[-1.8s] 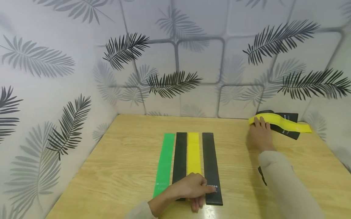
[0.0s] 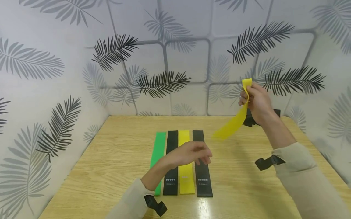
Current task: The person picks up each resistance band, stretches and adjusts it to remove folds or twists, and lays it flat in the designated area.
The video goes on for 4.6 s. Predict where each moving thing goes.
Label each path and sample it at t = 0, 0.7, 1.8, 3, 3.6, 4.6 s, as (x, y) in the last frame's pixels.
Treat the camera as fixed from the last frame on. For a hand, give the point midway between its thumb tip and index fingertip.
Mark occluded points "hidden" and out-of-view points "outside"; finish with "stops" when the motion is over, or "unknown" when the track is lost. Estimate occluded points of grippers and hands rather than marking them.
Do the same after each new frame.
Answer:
yellow resistance band: (240, 117) (234, 116) (221, 135) (224, 153) (218, 159) (218, 160)
left hand: (209, 152) (211, 142) (219, 158) (221, 187) (219, 191) (219, 193)
right hand: (239, 87) (219, 90) (220, 95) (220, 117) (213, 127) (212, 130)

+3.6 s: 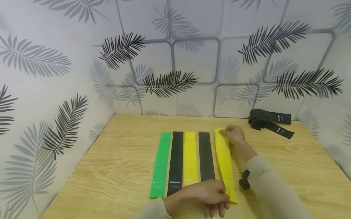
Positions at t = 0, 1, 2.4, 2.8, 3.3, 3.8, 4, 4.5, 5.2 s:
black resistance band: (268, 124) (268, 124) (268, 124) (265, 122) (277, 108) (272, 118) (267, 110) (254, 126) (239, 137)
left hand: (225, 197) (225, 198) (226, 181) (216, 160) (219, 149) (225, 149) (226, 148) (229, 138) (237, 120)

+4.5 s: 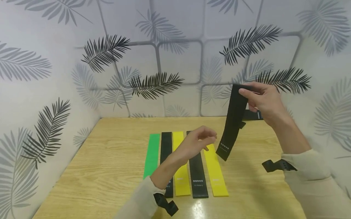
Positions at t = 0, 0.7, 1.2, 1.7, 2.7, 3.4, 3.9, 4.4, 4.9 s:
black resistance band: (234, 122) (221, 133) (227, 136) (230, 139) (230, 157) (228, 160) stops
left hand: (214, 135) (220, 118) (223, 132) (225, 148) (233, 187) (230, 189) stops
right hand: (235, 92) (225, 102) (226, 100) (231, 103) (221, 124) (219, 129) (218, 130) (222, 126) (234, 126)

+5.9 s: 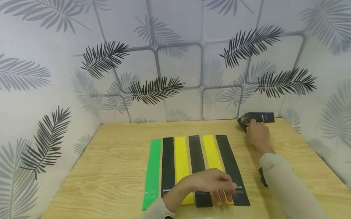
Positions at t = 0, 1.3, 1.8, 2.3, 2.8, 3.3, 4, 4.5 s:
black resistance band: (249, 117) (263, 113) (247, 119) (237, 133) (246, 140) (252, 146) (251, 157) (249, 163)
left hand: (230, 184) (225, 157) (229, 128) (236, 130) (240, 147) (247, 169) (252, 189) (251, 193)
right hand: (246, 125) (269, 92) (250, 94) (237, 103) (245, 102) (248, 107) (242, 122) (237, 130)

